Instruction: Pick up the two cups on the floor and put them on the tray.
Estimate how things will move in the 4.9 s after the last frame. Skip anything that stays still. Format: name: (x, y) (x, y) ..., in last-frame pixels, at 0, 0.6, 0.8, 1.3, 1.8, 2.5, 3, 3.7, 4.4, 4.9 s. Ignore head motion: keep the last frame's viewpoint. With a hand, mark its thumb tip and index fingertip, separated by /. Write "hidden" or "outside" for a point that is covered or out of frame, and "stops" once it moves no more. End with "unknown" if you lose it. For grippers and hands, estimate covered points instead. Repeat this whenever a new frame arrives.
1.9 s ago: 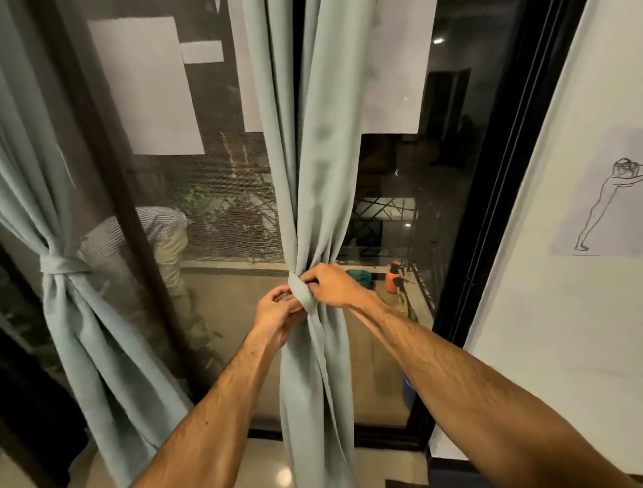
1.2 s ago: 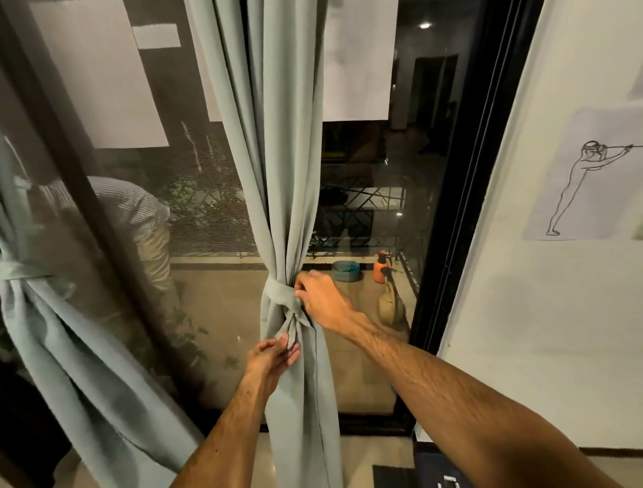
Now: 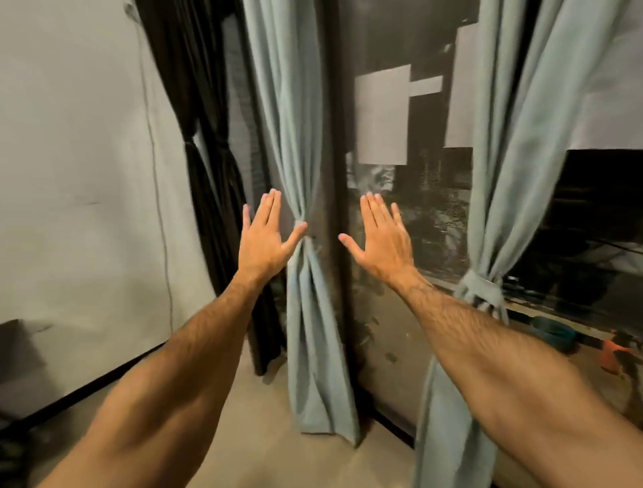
left hand: (303, 224)/(276, 192) (127, 239)/(91, 210) (105, 236)/(72, 211) (101, 225)/(73, 205) (115, 203)/(92, 187) (121, 198)/(106, 187) (135, 199)/(124, 189) (152, 205)/(142, 198) (171, 255)/(167, 252) (185, 296)/(181, 295)
right hand: (344, 234)/(369, 198) (190, 227)/(211, 191) (161, 223)/(183, 189) (143, 217)/(161, 190) (142, 204)/(156, 183) (142, 198)/(154, 182) (153, 200)/(164, 186) (166, 207)/(175, 196) (183, 255)/(192, 248) (197, 298)/(204, 292)

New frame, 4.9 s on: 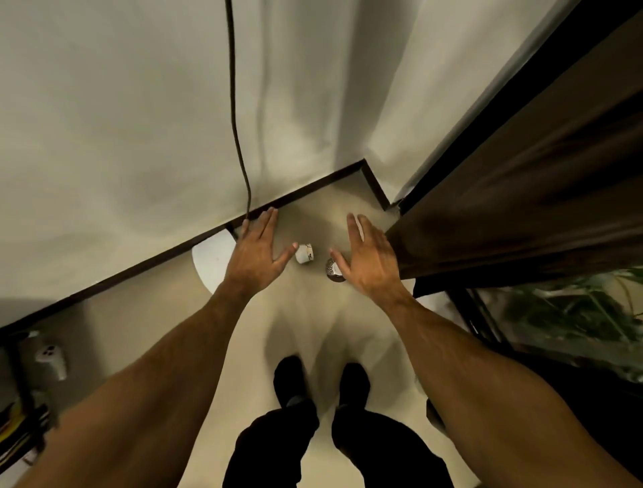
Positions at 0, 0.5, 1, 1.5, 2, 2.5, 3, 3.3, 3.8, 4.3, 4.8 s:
small white paper cup: (304, 254) (304, 254) (304, 254) (308, 253) (309, 252) (307, 247) (283, 173) hidden hidden hidden hidden
wide patterned paper cup: (336, 270) (336, 270) (336, 270) (335, 267) (333, 266) (333, 259) (386, 193) hidden hidden hidden hidden
left hand: (294, 242)/(272, 210) (305, 266)/(297, 247) (306, 265)/(301, 252) (309, 266)/(305, 245) (308, 262)/(306, 243) (311, 261)/(300, 238) (305, 219)/(274, 127) unknown
right hand: (331, 249)/(353, 215) (330, 277)/(342, 261) (331, 277)/(340, 262) (330, 278)/(338, 255) (327, 278)/(338, 254) (322, 271)/(349, 238) (343, 236)/(420, 149) unknown

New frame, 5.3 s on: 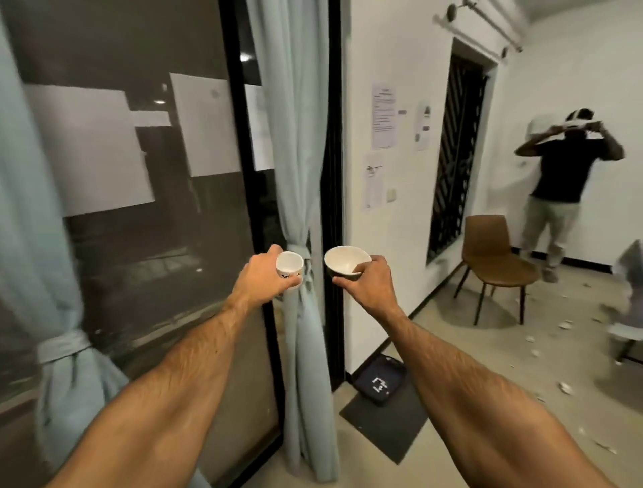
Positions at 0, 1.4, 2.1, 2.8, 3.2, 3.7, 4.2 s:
small white paper cup: (289, 267) (399, 222) (378, 244) (381, 290) (381, 321) (376, 349) (372, 369)
wide patterned paper cup: (347, 263) (428, 226) (398, 242) (399, 287) (396, 313) (391, 342) (384, 361)
left hand: (304, 278)/(285, 261) (407, 228)/(393, 219) (384, 247)/(373, 241) (388, 293)/(376, 289) (388, 322)/(376, 319) (382, 351)/(369, 346) (377, 373)/(368, 367)
right hand: (334, 283)/(354, 278) (422, 235)/(436, 224) (395, 250)/(404, 238) (399, 294)/(400, 281) (397, 320)/(398, 307) (391, 348)/(391, 335) (386, 367)/(385, 353)

